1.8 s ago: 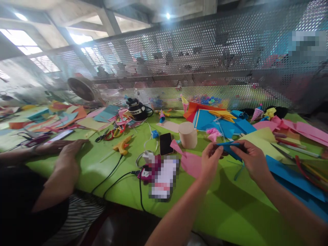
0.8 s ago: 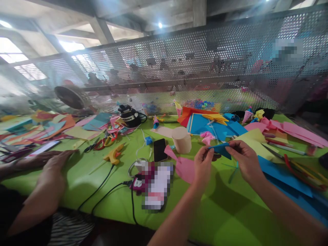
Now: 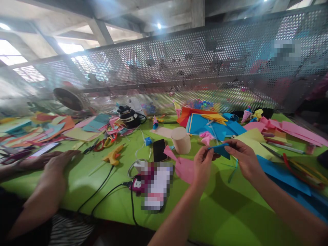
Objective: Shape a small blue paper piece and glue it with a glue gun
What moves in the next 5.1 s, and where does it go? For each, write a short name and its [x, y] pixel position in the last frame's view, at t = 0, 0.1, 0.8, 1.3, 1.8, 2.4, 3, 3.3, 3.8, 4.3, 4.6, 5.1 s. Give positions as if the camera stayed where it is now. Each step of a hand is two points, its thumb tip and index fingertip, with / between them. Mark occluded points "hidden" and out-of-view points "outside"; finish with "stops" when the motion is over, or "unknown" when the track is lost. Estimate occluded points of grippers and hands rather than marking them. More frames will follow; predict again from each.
right hand: [225, 147]/[225, 143] [226, 146]/[225, 144] [226, 146]/[227, 146] [227, 146]/[228, 145] [225, 148]/[225, 145] [225, 148]/[225, 149] [222, 151]/[223, 150] [222, 152]/[223, 150] [224, 149]/[225, 148] stops

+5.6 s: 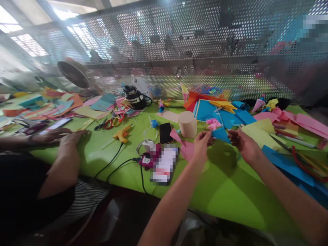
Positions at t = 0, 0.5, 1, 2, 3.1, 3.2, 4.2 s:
small folded blue paper piece: [221, 135] [224, 136] [228, 140] stops
left hand: [212, 131]/[210, 134] [220, 134]/[217, 134] [224, 137]/[223, 138] [224, 137]/[224, 138] [224, 136]/[223, 135] [224, 137]/[223, 136] [224, 138]/[222, 138]
right hand: [238, 128]/[229, 132] [227, 138]/[227, 134] [230, 136]/[232, 133] [229, 139]/[230, 137] [230, 137]/[231, 135] [231, 137]/[232, 135] [229, 138]/[229, 137]

